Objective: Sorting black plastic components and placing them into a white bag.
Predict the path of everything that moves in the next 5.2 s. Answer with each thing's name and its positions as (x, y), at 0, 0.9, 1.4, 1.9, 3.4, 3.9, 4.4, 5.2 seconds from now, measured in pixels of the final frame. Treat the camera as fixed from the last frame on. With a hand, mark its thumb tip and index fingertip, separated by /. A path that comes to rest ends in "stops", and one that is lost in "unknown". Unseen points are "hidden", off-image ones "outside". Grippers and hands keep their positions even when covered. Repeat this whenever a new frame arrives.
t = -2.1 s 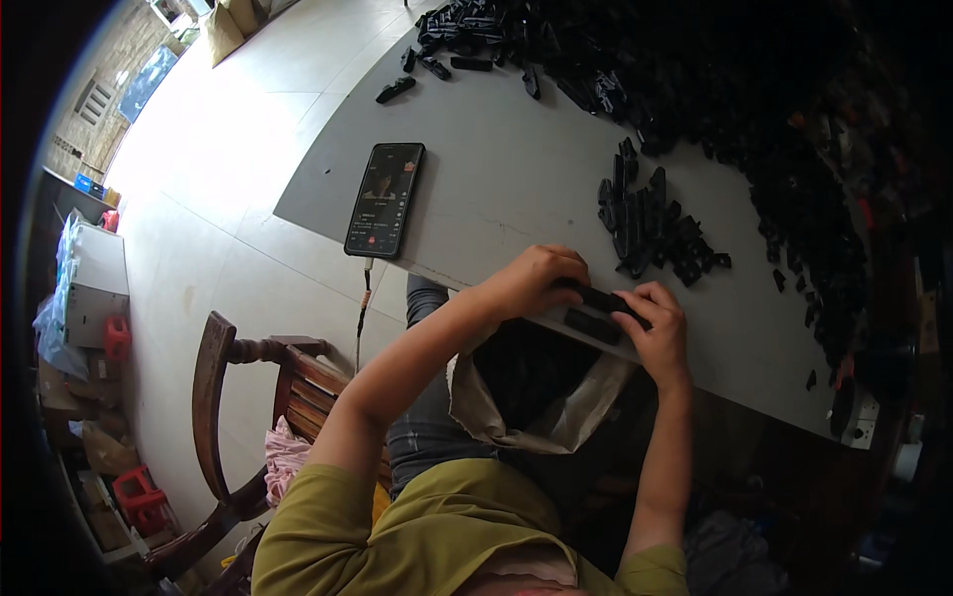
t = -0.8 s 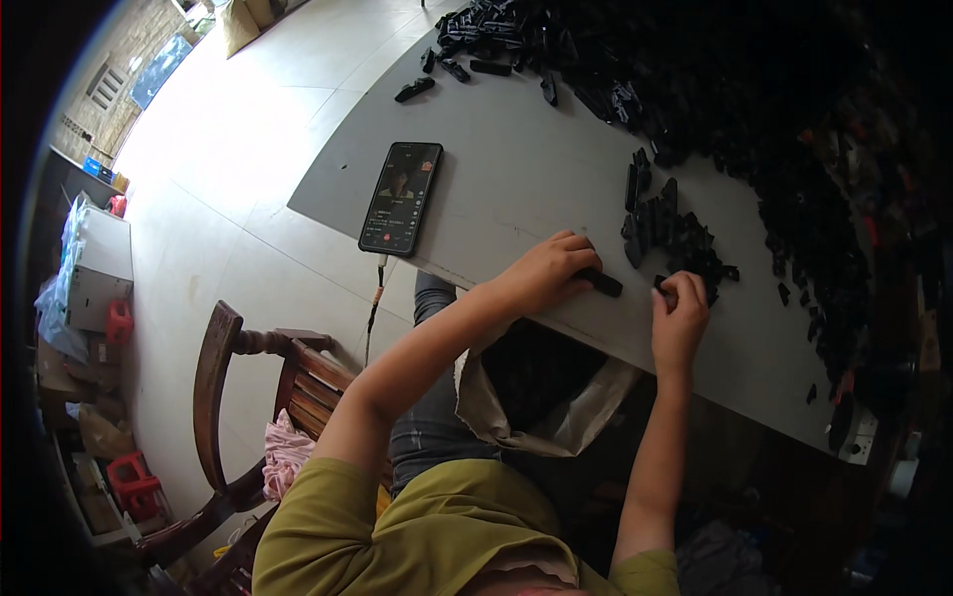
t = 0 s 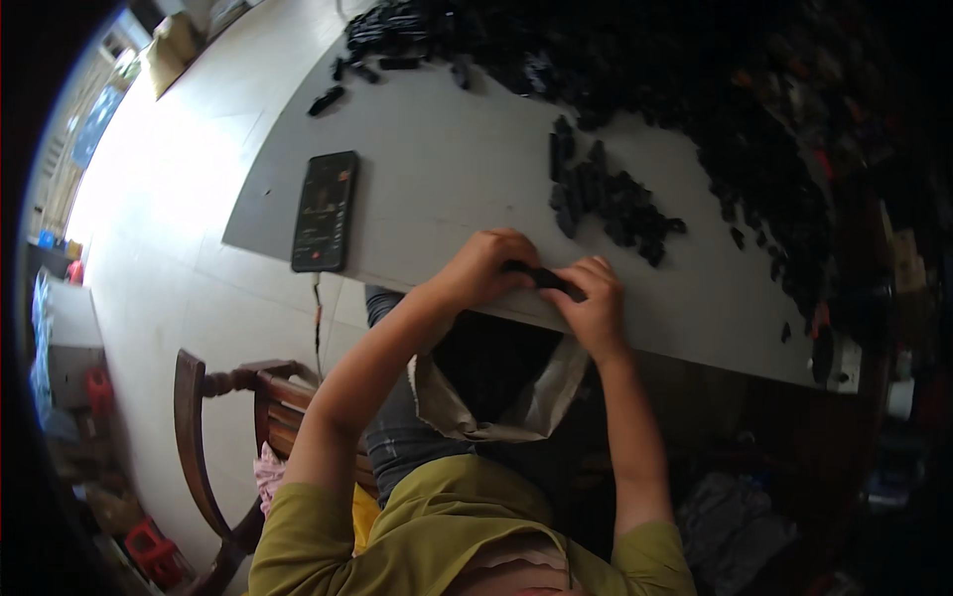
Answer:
long black plastic shell: hidden (558, 245) (548, 279) (548, 283) hidden hidden hidden hidden
small black plastic clip: hidden (636, 249) (628, 258) (593, 296) hidden hidden hidden hidden
long black plastic shell: hidden hidden hidden hidden (570, 277) (562, 285) (574, 321) hidden
small black plastic clip: hidden hidden hidden hidden (644, 265) (609, 304) hidden hidden
long black plastic shell: hidden hidden hidden hidden (609, 230) (609, 230) (611, 230) (567, 276)
small black plastic clip: hidden hidden hidden hidden hidden hidden (653, 252) (597, 294)
left hand: (527, 284)/(534, 264) (569, 265)/(572, 238) (536, 286)/(544, 267) (533, 291)/(540, 271) (555, 277)/(563, 258) (542, 287)/(546, 271) (585, 252)/(602, 240) (537, 277)/(545, 260)
right hand: (553, 292)/(563, 272) (632, 255)/(640, 236) (615, 262)/(626, 253) (575, 299)/(585, 283) (634, 271)/(633, 250) (593, 306)/(600, 281) (642, 249)/(645, 232) (582, 302)/(591, 284)

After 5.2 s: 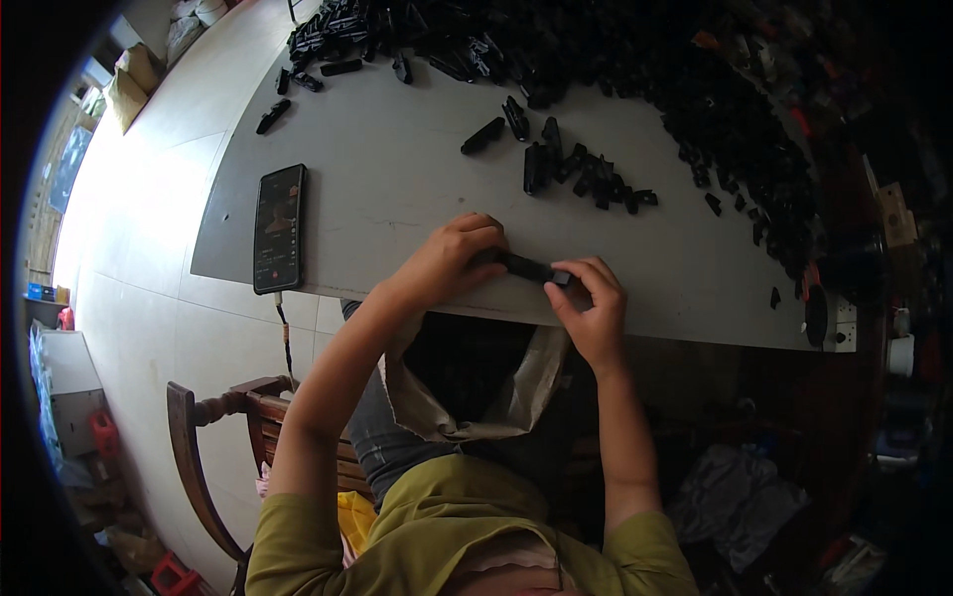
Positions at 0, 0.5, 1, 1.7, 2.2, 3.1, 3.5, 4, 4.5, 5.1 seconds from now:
long black plastic shell: (521, 265) (524, 269) (550, 315) stops
long black plastic shell: hidden hidden hidden (517, 236) (512, 258) (530, 295) stops
small black plastic clip: hidden hidden hidden (611, 199) (557, 255) hidden hidden hidden hidden hidden
long black plastic shell: hidden hidden hidden (527, 168) (527, 168) (527, 168) (524, 207) (534, 241) (529, 259) (529, 259)
long black plastic shell: (482, 136) (482, 136) (482, 136) (482, 136) (482, 136) (482, 136) (482, 136) (482, 136) (487, 131) (516, 215)
small black plastic clip: hidden hidden hidden hidden hidden hidden hidden hidden (580, 175) (553, 219)
left hand: (497, 268)/(502, 249) (497, 271)/(498, 256) (524, 231)/(539, 210) (496, 229)/(509, 204) (508, 270)/(516, 245) (506, 268)/(517, 244) (507, 224)/(517, 193) (509, 246)/(518, 226) (488, 158)/(494, 128) (506, 224)/(512, 205)
right hand: (546, 288)/(553, 269) (556, 288)/(561, 263) (579, 237)/(569, 217) (597, 199)/(616, 187) (542, 260)/(548, 235) (568, 262)/(571, 235) (559, 253)/(567, 230) (561, 262)/(565, 240) (584, 184)/(582, 169) (548, 228)/(554, 208)

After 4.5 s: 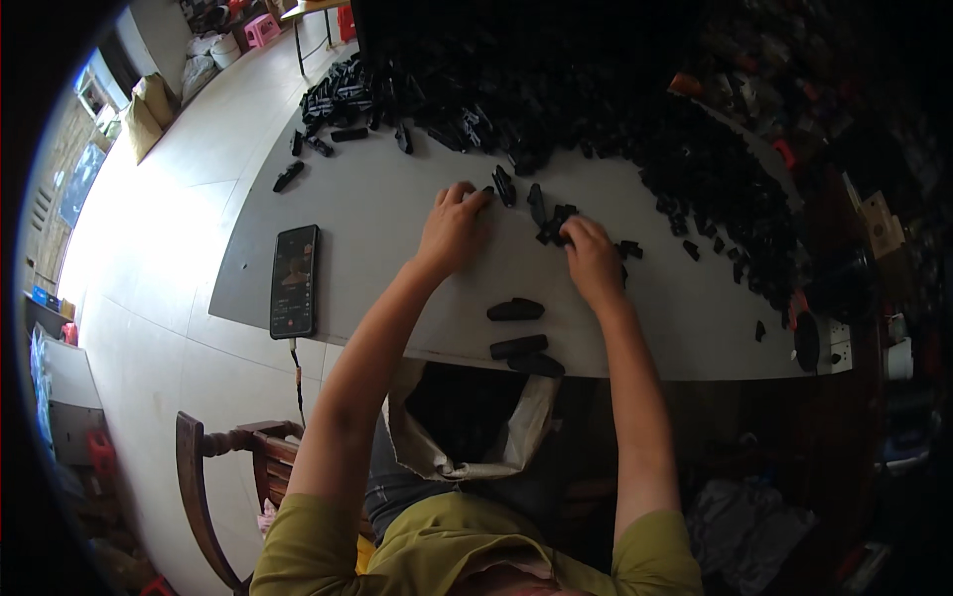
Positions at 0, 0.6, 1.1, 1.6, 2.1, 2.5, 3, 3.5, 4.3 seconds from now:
long black plastic shell: (479, 198) (505, 273) (520, 296) (520, 296) (520, 296) (520, 296) (520, 296) (520, 296) hidden
small black plastic clip: (566, 234) (542, 276) hidden hidden hidden hidden hidden hidden hidden
long black plastic shell: (536, 204) (536, 204) (536, 204) (535, 225) (515, 266) (520, 270) (519, 288) (519, 288) hidden
small black plastic clip: hidden hidden hidden (573, 249) (554, 271) (559, 280) hidden hidden hidden
long black plastic shell: (503, 186) (503, 186) (503, 186) (503, 186) (503, 186) (503, 186) (497, 202) (522, 244) hidden
small black plastic clip: hidden hidden hidden hidden (559, 220) (559, 220) (556, 228) (557, 257) hidden
left hand: (482, 221)/(487, 193) (499, 282)/(504, 265) (508, 264)/(519, 251) (527, 232)/(537, 216) (504, 270)/(511, 254) (508, 276)/(514, 258) (490, 223)/(496, 196) (502, 259)/(510, 244) (478, 355)/(484, 340)
right hand: (570, 242)/(567, 228) (537, 284)/(541, 266) (538, 264)/(538, 246) (566, 256)/(564, 235) (544, 278)/(548, 257) (536, 291)/(541, 271) (551, 238)/(564, 225) (546, 265)/(549, 250) (486, 364)/(498, 326)

